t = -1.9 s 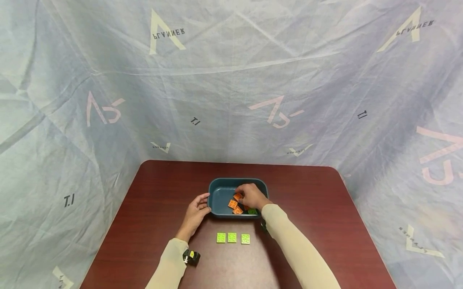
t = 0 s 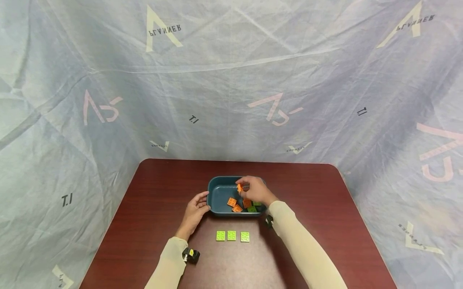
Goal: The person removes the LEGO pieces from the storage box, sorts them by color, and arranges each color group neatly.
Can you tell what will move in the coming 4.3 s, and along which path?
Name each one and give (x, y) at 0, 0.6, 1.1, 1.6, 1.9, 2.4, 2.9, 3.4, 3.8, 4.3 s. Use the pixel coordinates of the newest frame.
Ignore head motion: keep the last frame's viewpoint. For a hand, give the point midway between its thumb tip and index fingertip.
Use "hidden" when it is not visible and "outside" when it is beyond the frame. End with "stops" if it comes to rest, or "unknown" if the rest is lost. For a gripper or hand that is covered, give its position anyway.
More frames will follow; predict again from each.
orange square LEGO piece: (239, 188) (240, 191) (239, 196) (235, 214) (233, 227) (228, 241) (223, 254) stops
right hand: (238, 189) (240, 192) (240, 198) (237, 216) (235, 229) (230, 244) (224, 256) stops

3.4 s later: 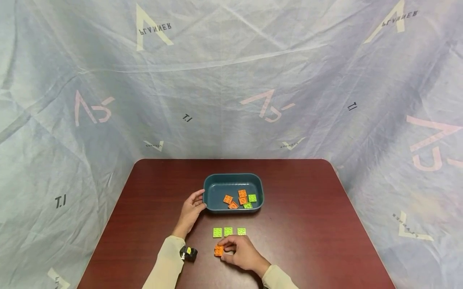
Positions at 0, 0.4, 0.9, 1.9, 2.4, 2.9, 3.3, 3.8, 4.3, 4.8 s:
right hand: (220, 254) (219, 253) (219, 252) (220, 251) (221, 233) (226, 210) (228, 197) (228, 195) (227, 199) (225, 199)

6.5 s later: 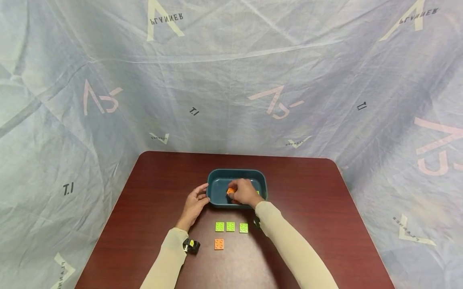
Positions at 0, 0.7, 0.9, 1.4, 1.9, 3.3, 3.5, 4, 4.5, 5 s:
orange square LEGO piece: (231, 191) (228, 191) (228, 194) (230, 211) (233, 231) (230, 245) stops
right hand: (229, 191) (226, 192) (226, 194) (229, 211) (231, 232) (230, 237) (230, 227) (233, 206) (237, 197) (238, 196)

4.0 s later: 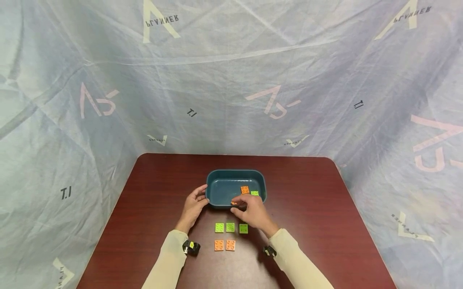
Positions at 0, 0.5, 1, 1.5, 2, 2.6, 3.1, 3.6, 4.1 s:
right hand: (232, 207) (236, 197) (237, 197) (236, 199) (236, 201) (235, 202) (235, 203) (233, 204) (231, 196)

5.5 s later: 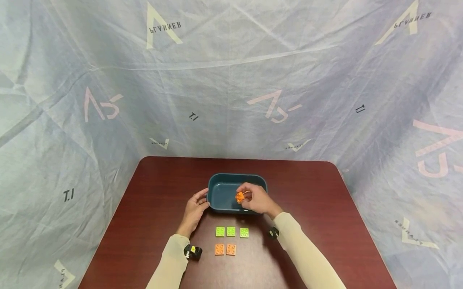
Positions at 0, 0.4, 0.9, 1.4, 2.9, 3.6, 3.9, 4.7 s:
orange square LEGO piece: (240, 197) (240, 200) (244, 213) (246, 228) (244, 249) stops
right hand: (240, 199) (240, 203) (244, 216) (246, 231) (244, 253) stops

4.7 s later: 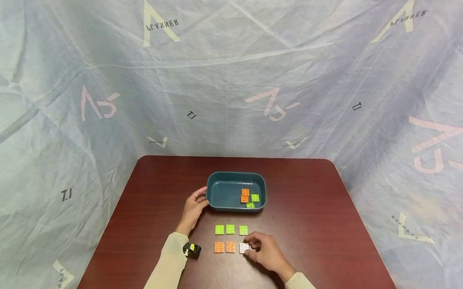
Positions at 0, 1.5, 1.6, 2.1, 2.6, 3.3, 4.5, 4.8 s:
right hand: (245, 248) (247, 196) (246, 196) (243, 198) (241, 199) (240, 198) stops

